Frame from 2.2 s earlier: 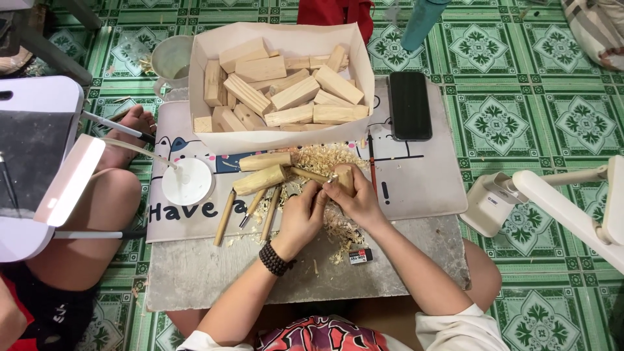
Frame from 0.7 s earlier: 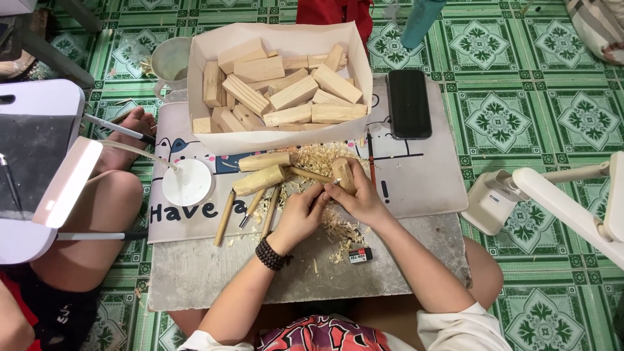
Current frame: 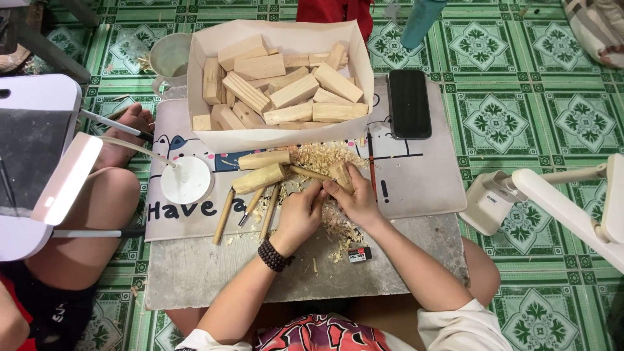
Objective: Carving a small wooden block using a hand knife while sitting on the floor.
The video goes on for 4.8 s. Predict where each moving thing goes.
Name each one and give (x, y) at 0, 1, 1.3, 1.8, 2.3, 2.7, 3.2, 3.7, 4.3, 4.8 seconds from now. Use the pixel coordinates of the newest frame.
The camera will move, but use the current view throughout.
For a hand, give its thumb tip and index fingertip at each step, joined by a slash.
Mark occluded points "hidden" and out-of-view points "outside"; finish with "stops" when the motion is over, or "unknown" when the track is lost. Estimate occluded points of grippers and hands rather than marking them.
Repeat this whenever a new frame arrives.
right hand: (326, 181)/(333, 169) (327, 182)/(334, 168) (329, 180)/(332, 173) (328, 178)/(339, 166) (327, 176)/(345, 165) (325, 181)/(340, 168) (325, 185)/(335, 172) stops

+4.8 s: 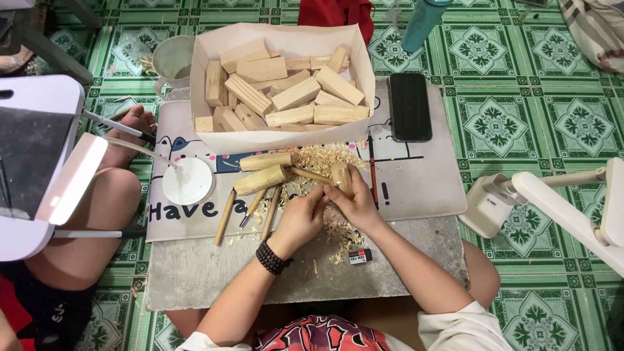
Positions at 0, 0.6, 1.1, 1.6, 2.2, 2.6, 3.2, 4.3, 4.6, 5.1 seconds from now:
right hand: (330, 185)/(336, 170) (327, 186)/(337, 173) (327, 188)/(335, 179) (331, 187)/(342, 171) (328, 187)/(337, 176) (325, 186)/(337, 177) (326, 184)/(336, 178) (329, 183)/(340, 184) (326, 185)/(338, 185) (325, 183)/(342, 188)

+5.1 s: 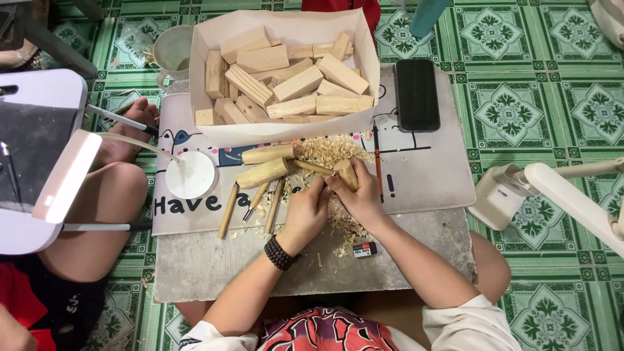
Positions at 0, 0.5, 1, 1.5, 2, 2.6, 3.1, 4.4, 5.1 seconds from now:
right hand: (328, 176)/(346, 180) (340, 177)/(341, 165) (327, 177)/(336, 172) (326, 172)/(334, 176) (329, 176)/(334, 172) (333, 172)/(340, 174) (332, 178)/(340, 172) (333, 170)/(341, 178) (332, 177)/(342, 171)

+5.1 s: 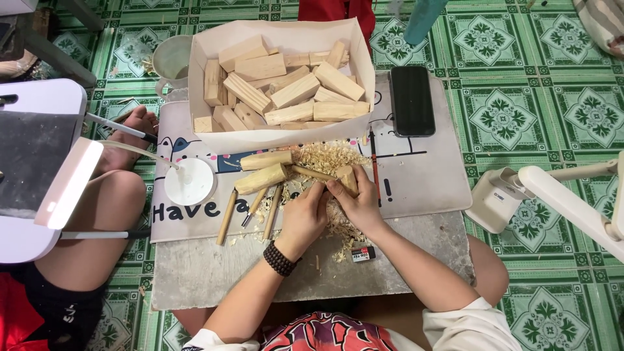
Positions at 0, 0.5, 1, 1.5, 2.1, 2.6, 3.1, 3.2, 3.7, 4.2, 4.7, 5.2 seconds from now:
small carving knife: hidden hidden (318, 180) (317, 181) (311, 190) (325, 185) (330, 186) stops
left hand: (327, 193)/(325, 197) (328, 192)/(325, 195) (321, 186)/(322, 184) (327, 190)/(324, 177) (324, 189)/(322, 174) (328, 193)/(332, 182) (328, 192)/(332, 182) (328, 193)/(332, 183) (329, 193)/(330, 186) (328, 192)/(332, 184) (325, 194)/(326, 201) (328, 195)/(325, 202)
right hand: (330, 182)/(340, 177) (330, 180)/(340, 183) (334, 180)/(350, 165) (337, 176)/(339, 155) (334, 183)/(329, 164) (337, 181)/(347, 163) (338, 184)/(346, 167) (338, 185)/(345, 168) (336, 187)/(344, 169) (329, 186)/(337, 164) (327, 184)/(336, 161) (329, 182)/(338, 166)

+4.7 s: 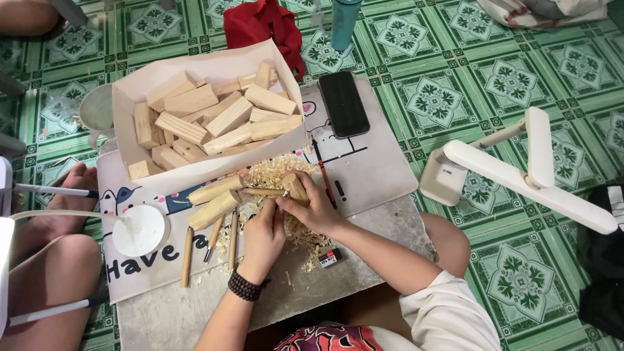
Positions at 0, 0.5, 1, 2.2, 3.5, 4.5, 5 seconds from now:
right hand: (277, 199)/(282, 175) (279, 197)/(284, 179) (279, 196)/(284, 179) (283, 196)/(289, 185) (275, 192)/(286, 183) (278, 198)/(278, 187) (280, 200)/(281, 182)

